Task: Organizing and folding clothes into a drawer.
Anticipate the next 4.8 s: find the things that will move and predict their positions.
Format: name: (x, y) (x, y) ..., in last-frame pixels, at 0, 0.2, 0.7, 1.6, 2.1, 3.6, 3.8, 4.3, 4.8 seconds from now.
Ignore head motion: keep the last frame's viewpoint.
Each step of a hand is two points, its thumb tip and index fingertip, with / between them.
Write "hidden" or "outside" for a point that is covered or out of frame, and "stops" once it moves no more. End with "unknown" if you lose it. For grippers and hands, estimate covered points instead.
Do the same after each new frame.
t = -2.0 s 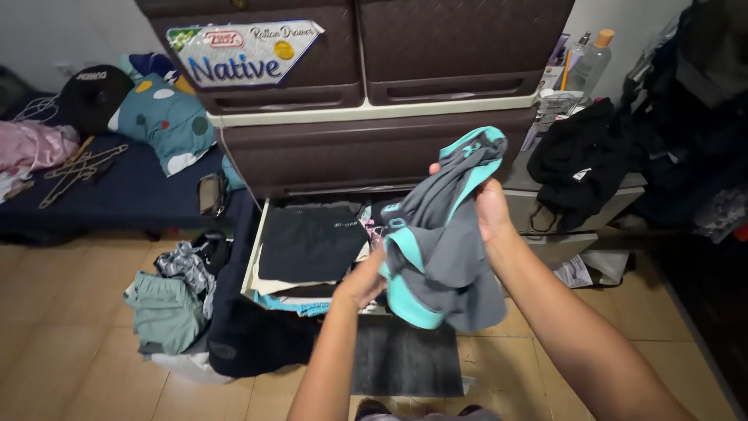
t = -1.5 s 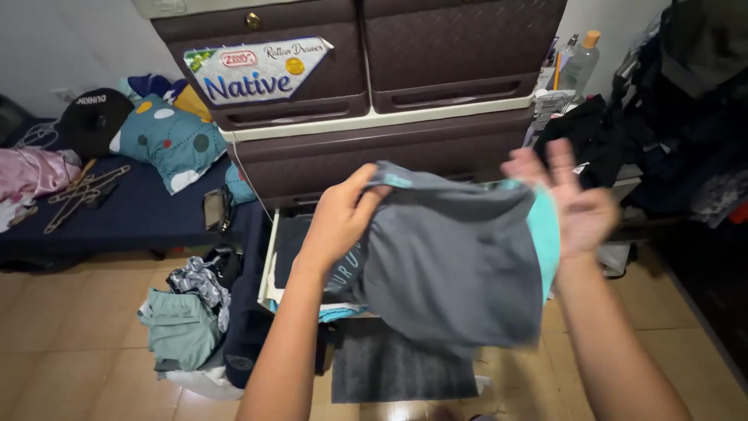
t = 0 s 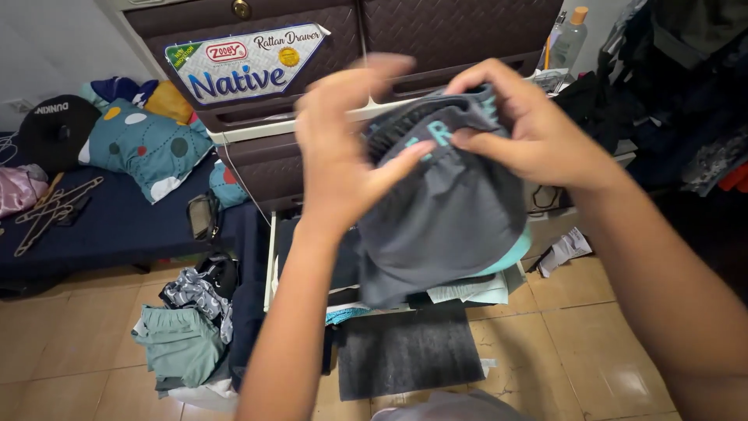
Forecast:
gray shorts with turquoise trim: (444, 199) (455, 200) (493, 123) (441, 243) (443, 247) (450, 237) (450, 222) (357, 187) (336, 244)
wide plastic dresser drawer: (392, 271) (392, 271) (392, 271) (392, 271) (383, 235) (394, 250) stops
left hand: (432, 152)/(414, 84) (411, 195)/(402, 147) (419, 156)/(426, 133) (414, 272)/(401, 275) (278, 286)/(258, 290) (354, 294)/(352, 259) (345, 289)/(354, 260) (300, 190)/(355, 178) (295, 245)/(301, 244)
right hand: (456, 142)/(453, 100) (472, 131)/(465, 90) (535, 122)/(550, 73) (469, 243)/(483, 210) (505, 261)/(518, 266) (439, 257)/(431, 242) (450, 197)/(448, 204) (348, 216)/(336, 189) (314, 293)/(312, 265)

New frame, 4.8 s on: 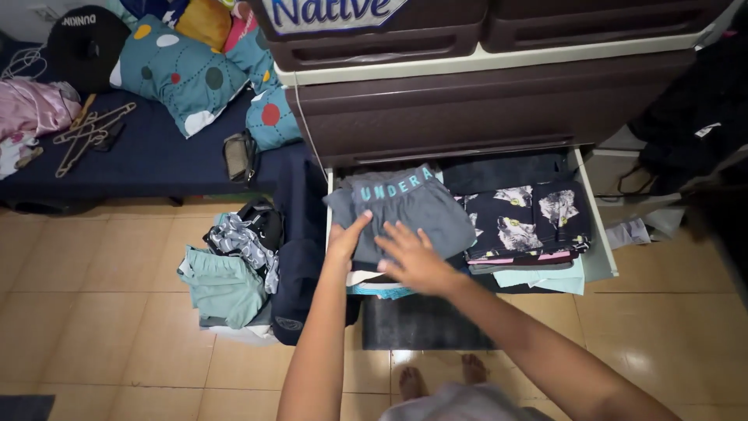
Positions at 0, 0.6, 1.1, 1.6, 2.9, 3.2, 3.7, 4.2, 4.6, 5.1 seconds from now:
gray shorts with turquoise trim: (400, 213) (397, 218) (395, 214) (391, 219) (376, 187) (397, 206) (400, 205) (397, 169) (402, 179) (399, 179)
dark folded shorts with small white logo: hidden hidden hidden hidden (381, 160) (393, 177) hidden hidden hidden hidden
left hand: (363, 214)/(363, 210) (372, 238)/(358, 262) (364, 228)/(366, 234) (363, 231)/(386, 229) (329, 186)/(325, 176) (361, 185)/(354, 177) (358, 182)/(350, 183) (381, 179)/(380, 172) (395, 187)/(387, 167) (387, 170)/(376, 159)
right hand: (384, 269)/(381, 237) (412, 269)/(399, 232) (396, 262)/(386, 224) (410, 268)/(387, 226) (419, 178)/(416, 160) (436, 193)/(434, 181) (434, 193)/(434, 184) (418, 193)/(418, 183) (408, 175)/(412, 168) (406, 162)/(412, 149)

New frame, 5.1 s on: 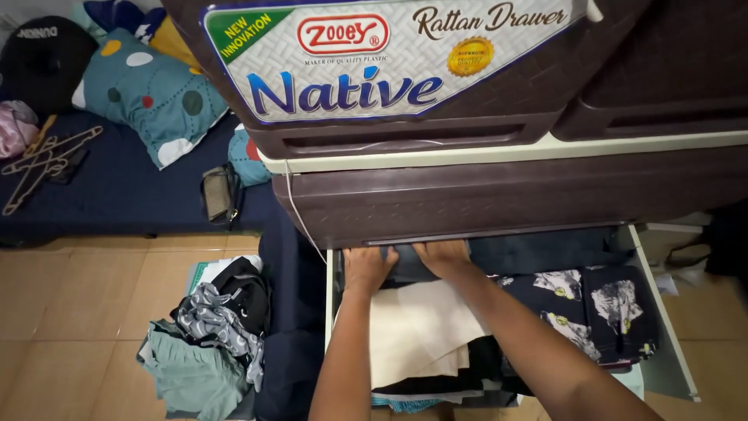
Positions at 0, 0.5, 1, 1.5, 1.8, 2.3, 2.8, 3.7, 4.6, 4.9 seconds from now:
black shorts with waistband label: (243, 290) (243, 290) (243, 290) (243, 290) (243, 290) (243, 290) (243, 290) (241, 284) (126, 286) (191, 344)
gray and white patterned garment: (219, 324) (219, 324) (219, 324) (219, 324) (219, 324) (219, 324) (219, 324) (217, 321) (252, 329) (170, 383)
left hand: (393, 252)/(379, 235) (391, 231)/(384, 224) (377, 241)/(362, 224) (370, 248)/(354, 234) (401, 299)/(364, 289) (439, 328)/(379, 300) (409, 326)/(370, 300) (240, 335)/(210, 322) (252, 340)/(255, 334) (158, 287)/(157, 268)
right hand: (414, 241)/(421, 224) (413, 229)/(421, 206) (424, 234)/(425, 224) (408, 265)/(426, 240) (391, 296)/(385, 252) (395, 276)/(357, 262) (392, 275)/(389, 241) (257, 296)/(264, 274) (152, 238)/(130, 229) (188, 276)/(176, 276)

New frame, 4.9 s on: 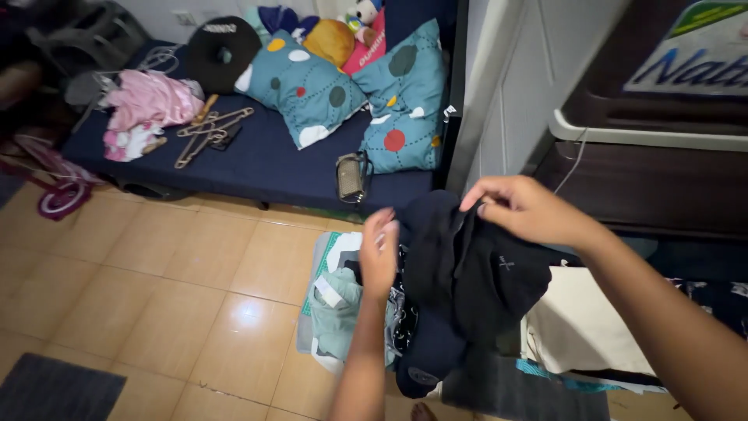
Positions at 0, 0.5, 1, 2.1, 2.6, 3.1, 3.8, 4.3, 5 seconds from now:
black shorts with waistband label: (473, 269) outside outside outside hidden outside hidden outside outside
left hand: (395, 227)/(387, 213) (571, 305)/(553, 299) (624, 401)/(627, 370) outside outside outside outside outside outside
right hand: (480, 213)/(466, 212) (710, 334)/(690, 313) outside outside unknown

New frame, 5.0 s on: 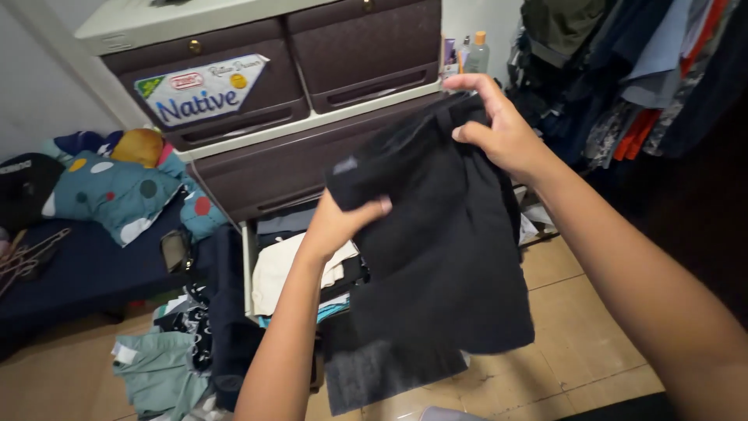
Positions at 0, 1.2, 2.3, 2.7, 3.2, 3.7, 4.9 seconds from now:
black shorts with waistband label: (432, 228) (321, 279) (336, 237) (334, 204) (274, 156) (316, 269) (309, 239)
left hand: (387, 208)/(379, 174) (285, 306)/(287, 248) (308, 206)/(304, 201) (298, 183)/(296, 178) (231, 165)/(225, 148) (282, 324)/(288, 307) (272, 249)/(280, 255)
right hand: (458, 136)/(446, 86) (326, 223)/(317, 204) (377, 194)/(374, 175) (402, 123)/(351, 138) (316, 148)/(315, 135) (372, 273)/(352, 267) (342, 223)/(351, 233)

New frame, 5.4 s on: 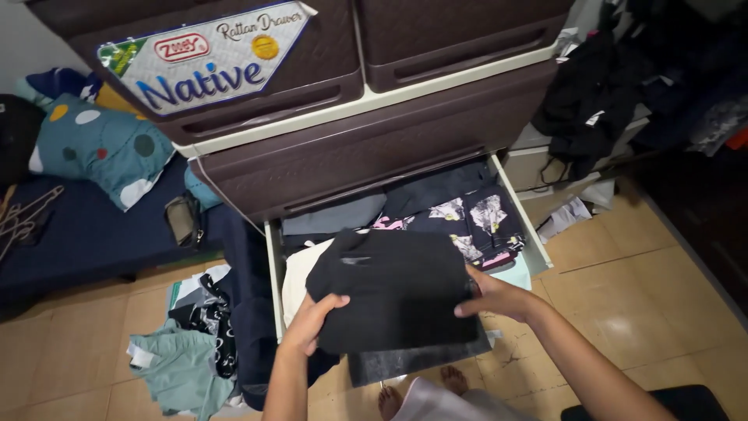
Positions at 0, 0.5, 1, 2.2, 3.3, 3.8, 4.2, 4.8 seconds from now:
black shorts with waistband label: (395, 290) (434, 318) (463, 213) (449, 174) (439, 192) (437, 195) (435, 190) (433, 199)
left hand: (344, 299)/(342, 273) (417, 268)/(424, 258) (400, 234)/(392, 218) (409, 191)/(390, 189) (423, 191)/(419, 194) (421, 204)/(411, 201) (418, 199)/(406, 198) (415, 193)/(405, 192)
right hand: (460, 314)/(446, 261) (471, 299)/(448, 248) (511, 212)/(496, 202) (460, 176)/(463, 161) (448, 178)/(456, 181) (444, 186)/(452, 168) (446, 176)/(452, 168) (441, 176)/(441, 168)

